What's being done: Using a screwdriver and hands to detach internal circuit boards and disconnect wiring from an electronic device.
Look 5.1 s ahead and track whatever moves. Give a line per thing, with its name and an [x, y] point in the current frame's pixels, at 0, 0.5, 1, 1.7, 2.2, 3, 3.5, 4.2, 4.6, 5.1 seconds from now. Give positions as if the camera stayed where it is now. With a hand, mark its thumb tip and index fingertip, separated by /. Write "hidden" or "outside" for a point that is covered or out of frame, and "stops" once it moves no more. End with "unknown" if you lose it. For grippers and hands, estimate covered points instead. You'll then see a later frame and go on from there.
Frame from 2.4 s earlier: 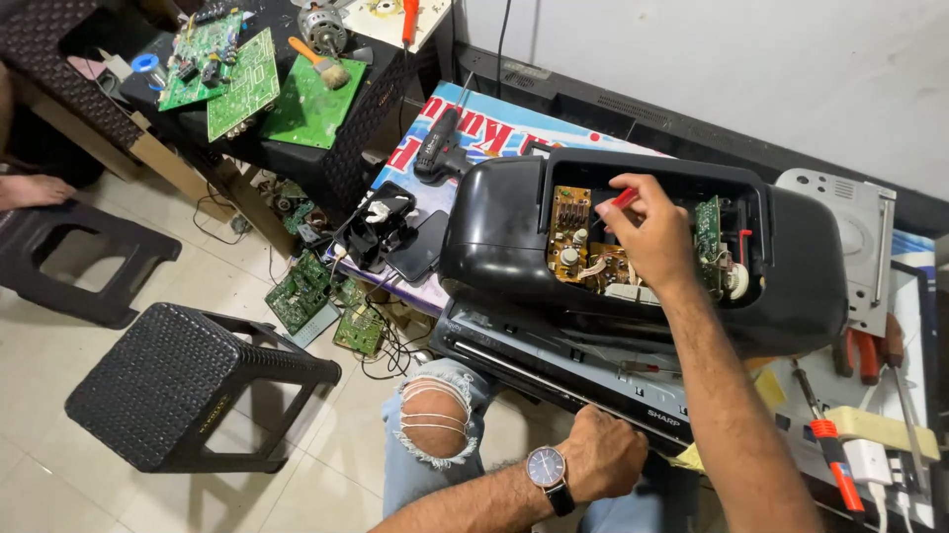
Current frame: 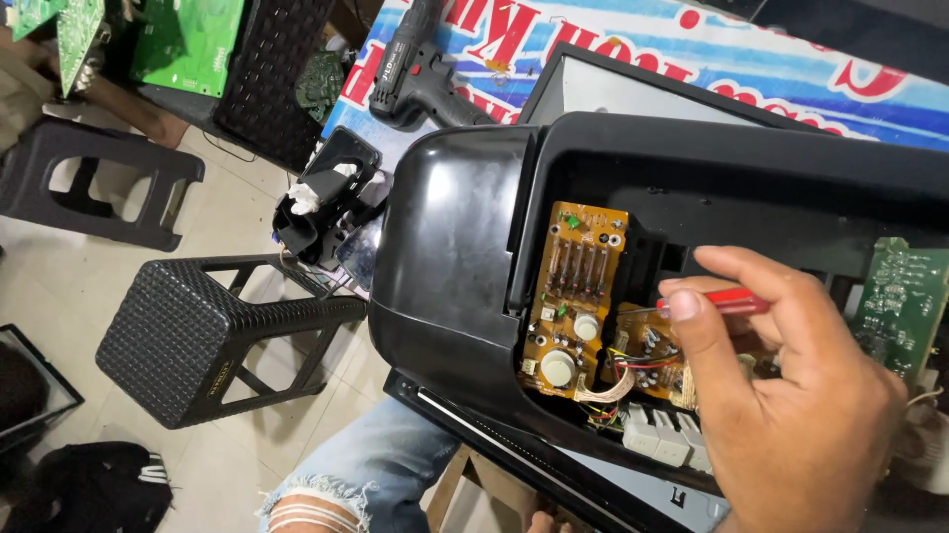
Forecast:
small red-handled screwdriver: [712, 302] [726, 302] [737, 305] outside outside outside outside outside outside outside
right hand: [684, 284]/[707, 254] [699, 279]/[719, 254] [714, 283]/[736, 259] outside outside unknown

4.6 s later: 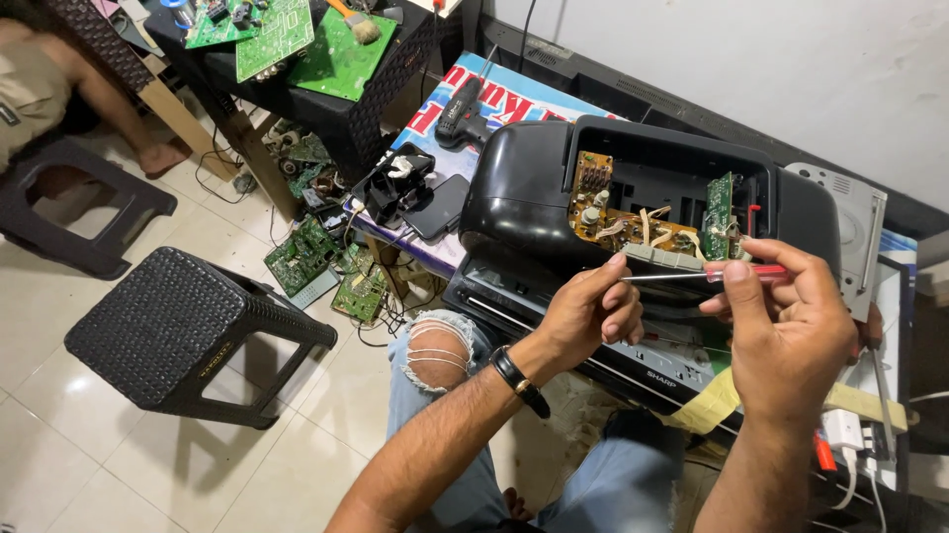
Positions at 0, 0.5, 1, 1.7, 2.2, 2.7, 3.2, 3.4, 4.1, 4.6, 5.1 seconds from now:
small red-handled screwdriver: [710, 274] [709, 274] [699, 284] [724, 293] [690, 288] [691, 292] [710, 282] [718, 258] [643, 178] [632, 177] [633, 178]
left hand: [623, 254]/[603, 308] [623, 254]/[601, 308] [626, 262]/[614, 308] [649, 278]/[635, 325] [622, 257]/[616, 303] [631, 264]/[629, 313] [604, 248]/[630, 309] [600, 248]/[630, 308] [670, 371]/[652, 380] [656, 386]/[641, 386] [653, 388]/[644, 389]
right hand: [736, 258]/[747, 244] [738, 258]/[746, 246] [710, 270]/[728, 261] [748, 277]/[771, 256] [711, 287]/[732, 260] [710, 284]/[731, 273] [734, 273]/[755, 262] [743, 244]/[767, 230] [659, 163]/[675, 145] [631, 165]/[645, 148] [631, 168]/[643, 151]

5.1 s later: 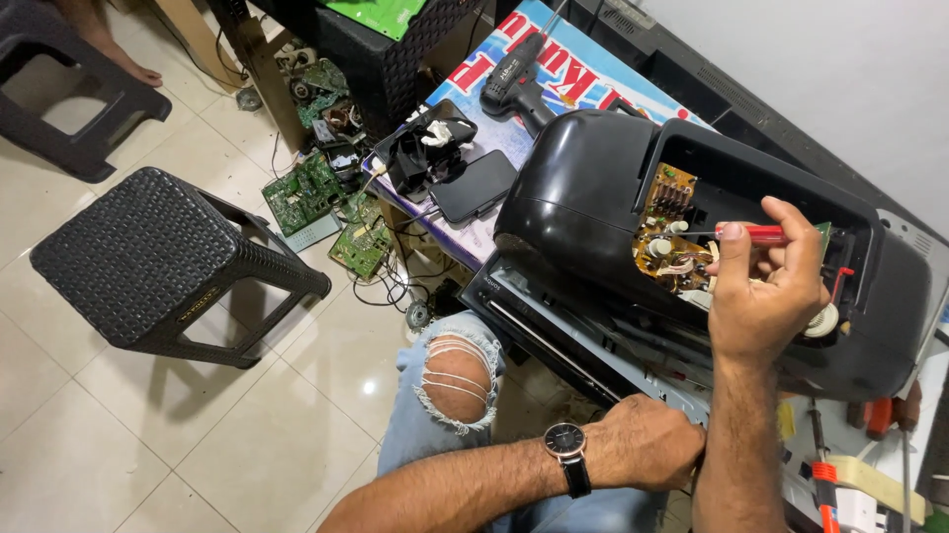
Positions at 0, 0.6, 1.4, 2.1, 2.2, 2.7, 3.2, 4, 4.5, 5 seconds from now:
small red-handled screwdriver: [743, 232] [735, 232] [704, 213] [707, 215] [705, 215] [712, 216] [701, 228] [702, 224] stops
left hand: [686, 457]/[673, 452] [680, 453]/[669, 455] [663, 472]/[646, 475] [661, 455]/[643, 471] [656, 451]/[645, 469] [658, 448]/[646, 465] [650, 458]/[642, 461] [645, 458]/[636, 449] [645, 460]/[629, 448] [641, 454]/[628, 447]
right hand: [743, 220]/[767, 202] [731, 219]/[760, 201] [711, 209]/[739, 158] [705, 204]/[716, 182] [696, 207]/[705, 185] [696, 207]/[711, 210] [677, 226]/[713, 211] [684, 221]/[698, 223] [671, 214]/[691, 188] [668, 197]/[663, 227]

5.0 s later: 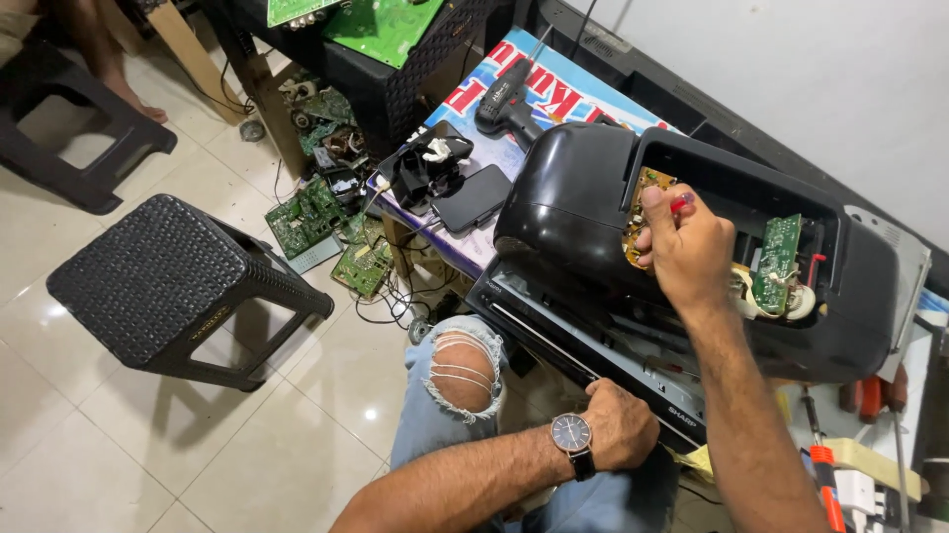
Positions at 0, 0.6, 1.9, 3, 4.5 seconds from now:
small red-handled screwdriver: [678, 207] [674, 206] [697, 197] [688, 209] [765, 246]
right hand: [646, 189]/[644, 218] [700, 175]/[660, 197] [676, 187]/[689, 154] [667, 212]/[688, 206] [754, 233]/[762, 237]

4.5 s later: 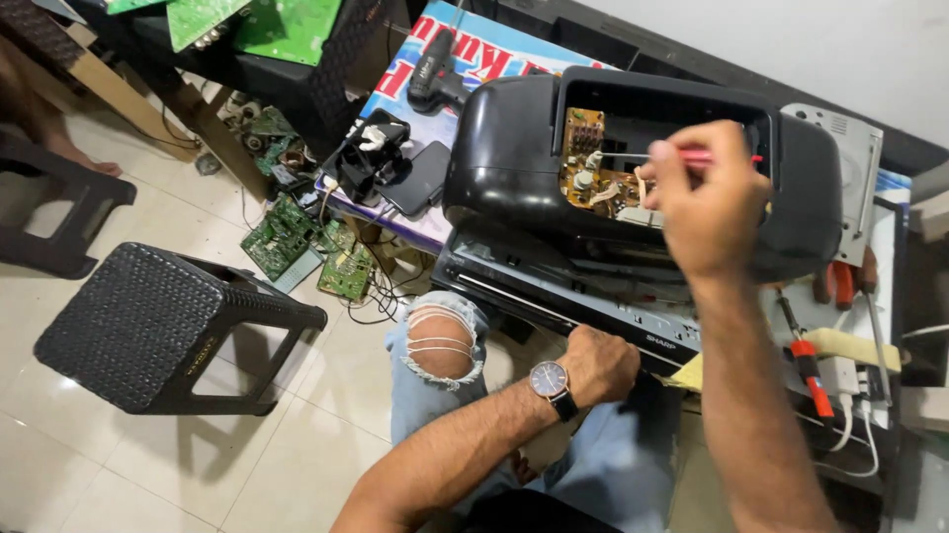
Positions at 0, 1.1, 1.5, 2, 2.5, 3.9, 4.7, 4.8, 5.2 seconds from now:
small red-handled screwdriver: [676, 155] [731, 316] [727, 316] [754, 319] [741, 314] [737, 310] [732, 303] [729, 303] [713, 306]
left hand: [618, 368]/[610, 381] [623, 373]/[616, 352] [624, 372]/[614, 353] [665, 323]/[659, 295] [672, 301]/[684, 310] [670, 283]/[685, 296] [660, 272]/[678, 283] [657, 270]/[677, 280] [653, 261]/[670, 270]
right hand: [663, 145]/[672, 147] [724, 316]/[731, 311] [719, 319]/[725, 312] [762, 322]/[769, 312] [751, 317]/[756, 307] [742, 310]/[750, 305] [740, 309]/[743, 300] [736, 309]/[739, 298] [713, 317]/[717, 296]

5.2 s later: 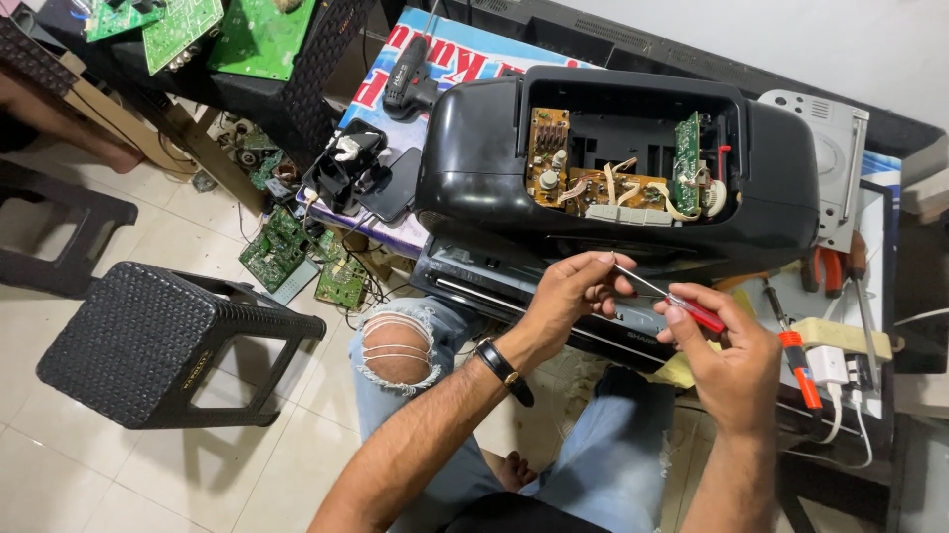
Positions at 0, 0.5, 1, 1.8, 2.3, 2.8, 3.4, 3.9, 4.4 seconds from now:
small red-handled screwdriver: [672, 299] [627, 299] [621, 299] [612, 294] [612, 292] [611, 291] [607, 286] [638, 298] [634, 274]
left hand: [613, 257]/[631, 265] [595, 243]/[621, 248] [589, 238]/[619, 238] [587, 238]/[620, 237] [586, 239]/[619, 239] [584, 237]/[617, 238] [583, 236]/[612, 238] [586, 242]/[610, 239] [581, 241]/[603, 235]
right hand: [670, 311]/[674, 289] [629, 327]/[625, 308] [619, 328]/[612, 309] [614, 325]/[606, 303] [611, 325]/[606, 305] [611, 323]/[605, 301] [622, 314]/[608, 292] [627, 306]/[641, 293] [649, 279]/[636, 269]

